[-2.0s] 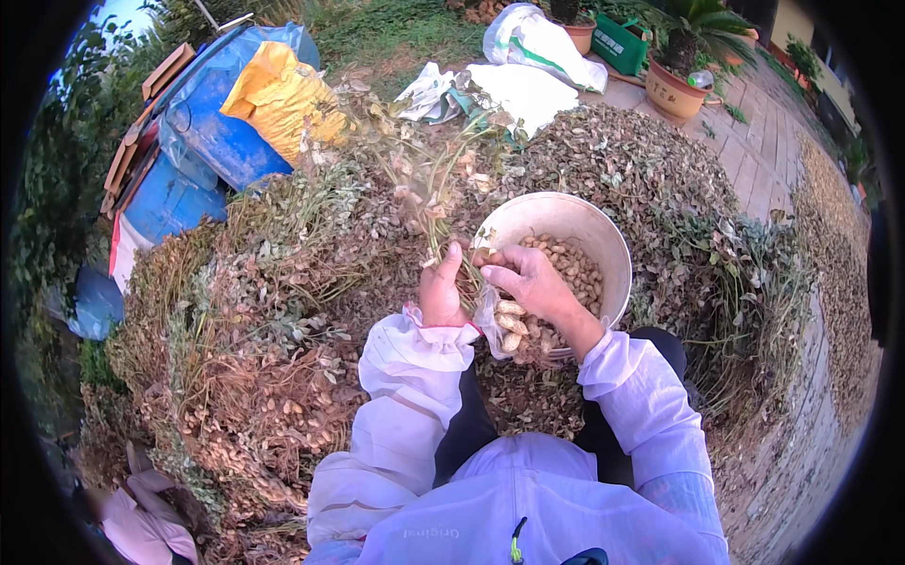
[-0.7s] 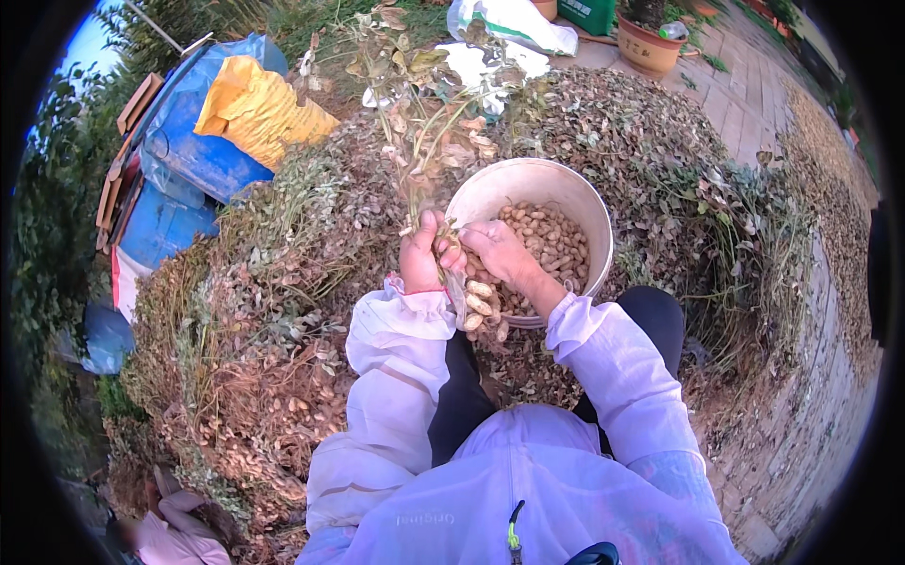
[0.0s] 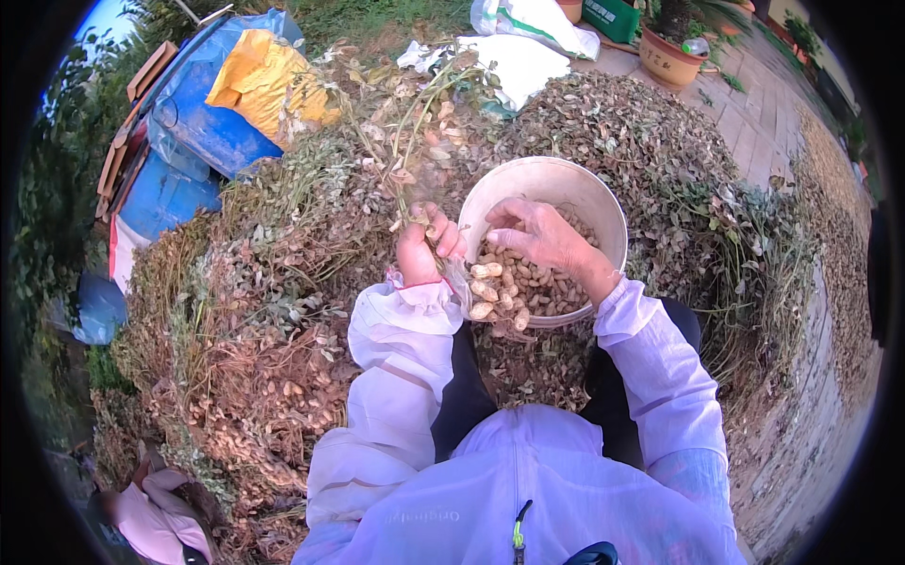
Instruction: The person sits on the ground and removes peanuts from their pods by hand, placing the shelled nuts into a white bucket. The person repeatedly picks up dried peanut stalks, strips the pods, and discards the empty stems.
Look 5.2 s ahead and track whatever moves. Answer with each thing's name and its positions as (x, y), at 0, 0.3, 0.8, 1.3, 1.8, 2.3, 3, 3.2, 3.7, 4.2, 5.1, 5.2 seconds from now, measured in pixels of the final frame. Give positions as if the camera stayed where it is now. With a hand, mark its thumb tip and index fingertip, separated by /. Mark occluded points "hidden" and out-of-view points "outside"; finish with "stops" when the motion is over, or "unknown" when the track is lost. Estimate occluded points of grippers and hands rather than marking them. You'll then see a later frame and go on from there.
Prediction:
peanut plant with long stems and sparse dry leaves: (402, 181) (397, 187) (405, 189) (393, 186) (375, 191) (374, 186) (407, 185) (420, 182) (371, 197) (378, 192) (377, 204) (380, 204)
left hand: (417, 211)/(426, 211) (404, 206)/(425, 219) (412, 201)/(433, 222) (400, 209)/(422, 224) (385, 204)/(411, 219) (384, 199)/(409, 221) (425, 196)/(449, 221) (450, 191)/(468, 218) (391, 201)/(406, 223) (397, 197)/(414, 217) (394, 205)/(407, 222) (393, 203)/(409, 219)
right hand: (496, 240)/(500, 225) (479, 294)/(479, 260) (485, 267)/(485, 254) (529, 202)/(545, 199) (488, 244)/(495, 256) (536, 211)/(546, 209) (510, 220)/(515, 243) (527, 208)/(523, 228) (536, 220)/(542, 224) (508, 261)/(509, 262) (538, 217)/(527, 226) (522, 230)/(510, 236)

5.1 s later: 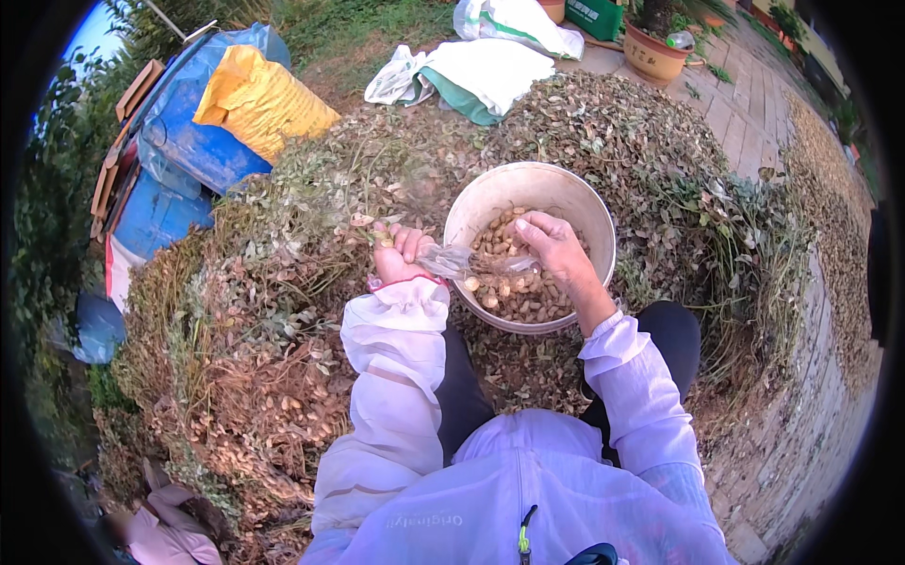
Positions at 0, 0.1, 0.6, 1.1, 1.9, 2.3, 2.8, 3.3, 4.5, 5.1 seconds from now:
peanut plant with long stems and sparse dry leaves: (361, 220) (364, 220) (367, 223) (355, 239) (363, 215) (370, 210) (372, 195) (378, 179) (616, 88) (760, 305)
left hand: (378, 220)/(391, 236) (376, 218)/(393, 234) (383, 220)/(401, 232) (360, 231)/(385, 242) (376, 209)/(407, 233) (378, 208)/(408, 232) (382, 199)/(399, 213) (386, 197)/(406, 209) (426, 200)/(438, 177) (327, 425)/(280, 420)
right hand: (521, 225)/(511, 234) (505, 239)/(495, 246) (504, 249)/(511, 242) (535, 238)/(543, 218) (482, 241)/(477, 254) (484, 270)/(478, 278) (504, 318)/(502, 326) (510, 377)/(498, 374) (700, 237)/(698, 218) (756, 377)/(777, 359)

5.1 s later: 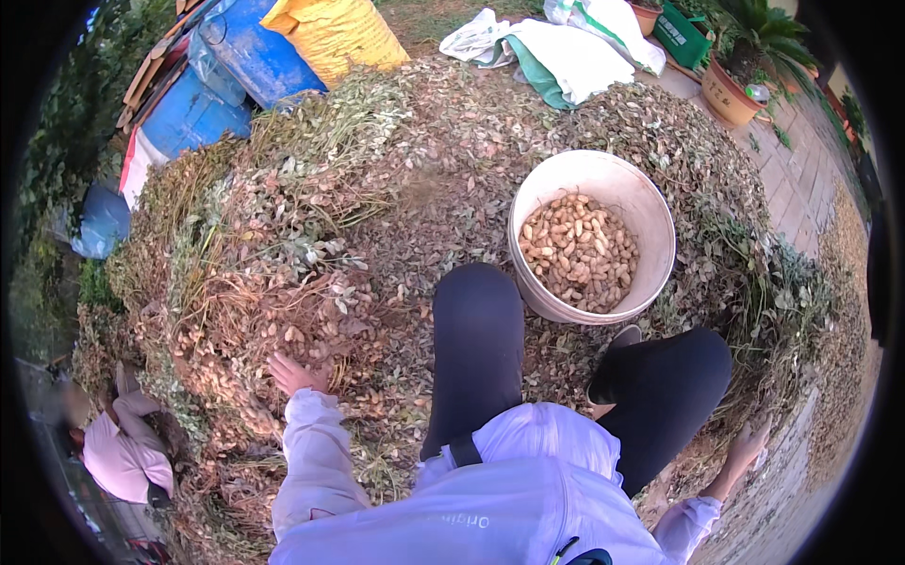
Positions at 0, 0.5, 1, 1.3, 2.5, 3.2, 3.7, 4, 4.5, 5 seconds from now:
leafy peanut plant with pods: hidden (281, 343) (264, 363) (326, 260) (404, 184) (537, 162) (519, 177) (527, 196) (514, 204) (503, 184)
left hand: (325, 367)/(277, 352) (293, 370)/(265, 345) (320, 391)/(296, 371) (398, 266)/(377, 257) (409, 211)/(416, 182) (529, 192)/(546, 185) (563, 234)/(576, 226) (570, 192)/(599, 208) (562, 190)/(593, 194) (516, 183)/(537, 197)
right hand: (750, 426)/(772, 415) (780, 346)/(797, 322) (768, 333)/(780, 309) (761, 314)/(772, 287) (632, 225)/(639, 182) (636, 174)/(639, 142) (610, 194)/(603, 186) (605, 219)/(600, 221) (573, 245)/(572, 248) (573, 305)/(575, 320)

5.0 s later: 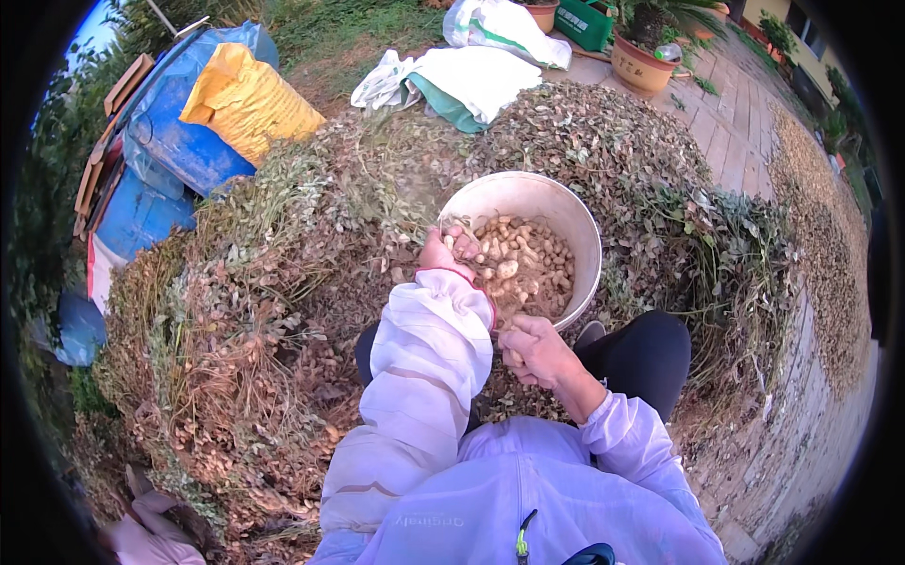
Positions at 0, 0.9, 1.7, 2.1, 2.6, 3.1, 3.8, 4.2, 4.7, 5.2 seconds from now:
leafy peanut plant with pods: (421, 229) (441, 230) (430, 228) (442, 231) (432, 227) (432, 225) (432, 223) (412, 209) (426, 211) (429, 213)
left hand: (433, 225)/(453, 234) (464, 232)/(485, 230) (440, 234)/(453, 244) (455, 239)/(472, 240) (437, 244)/(449, 254) (446, 248)/(460, 246) (448, 228)/(458, 239) (423, 209)/(434, 217) (438, 213)/(447, 233) (443, 213)/(449, 235)
right hand: (505, 329)/(511, 342) (507, 253)/(513, 248) (508, 255)/(507, 261) (480, 264)/(476, 266) (510, 236)/(503, 239) (517, 224)/(527, 230) (479, 275)/(488, 277) (525, 274)/(532, 259) (474, 272)/(488, 259) (477, 265)/(486, 262)

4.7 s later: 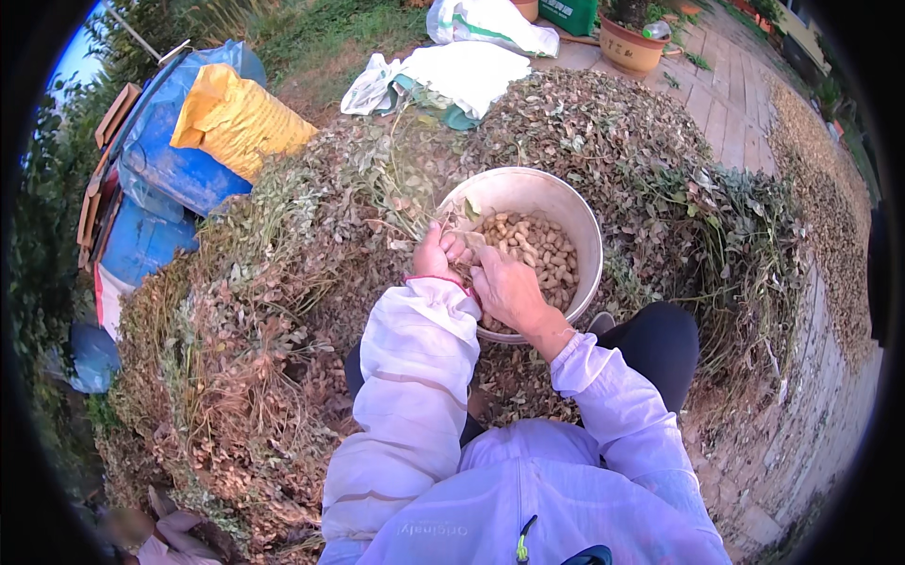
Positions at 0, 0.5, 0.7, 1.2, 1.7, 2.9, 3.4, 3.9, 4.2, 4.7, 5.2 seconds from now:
leafy peanut plant with pods: (417, 219) (421, 220) (421, 219) (411, 227) (397, 234) (407, 235) (402, 228) (406, 233) (404, 234) (402, 227) (416, 225)
left hand: (431, 219)/(441, 239) (436, 218)/(444, 241) (442, 217)/(452, 228) (424, 217)/(435, 227) (409, 216)/(422, 227) (412, 222)/(433, 227) (400, 222)/(421, 224) (404, 225)/(429, 228) (406, 223)/(425, 229) (416, 215)/(439, 217) (442, 206)/(469, 202)
right hand: (470, 277)/(484, 263) (472, 270)/(482, 265) (481, 276)/(489, 278) (500, 270)/(514, 253) (524, 258)/(529, 235) (487, 256)/(484, 255) (507, 272)/(521, 245) (494, 291)/(494, 296) (500, 262)/(500, 275) (526, 258)/(542, 256) (504, 257)/(502, 255)

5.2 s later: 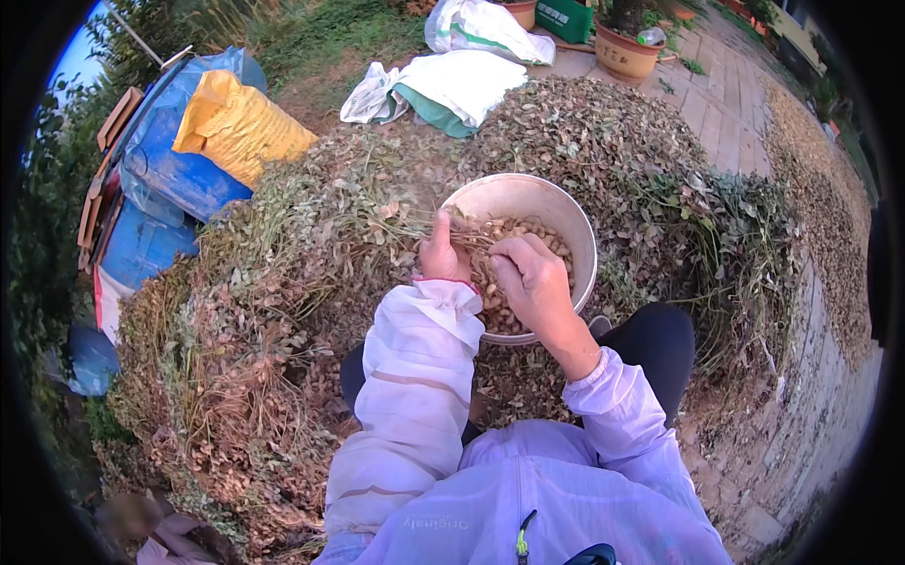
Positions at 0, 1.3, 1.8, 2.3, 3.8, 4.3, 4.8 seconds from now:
leafy peanut plant with pods: (414, 229) (406, 237) (401, 238) (406, 240) (406, 258) stops
left hand: (439, 211)/(465, 208) (411, 239)/(415, 252) (373, 275)/(356, 267) (415, 307)/(410, 293) (424, 319)/(418, 314) (427, 320)/(415, 313) (450, 289)/(467, 287)
right hand: (499, 259)/(498, 257) (472, 300)/(480, 256) (484, 256)/(490, 239) (494, 262)/(503, 244) (433, 337)/(438, 328) (521, 259)/(519, 237) (489, 292)/(483, 281)

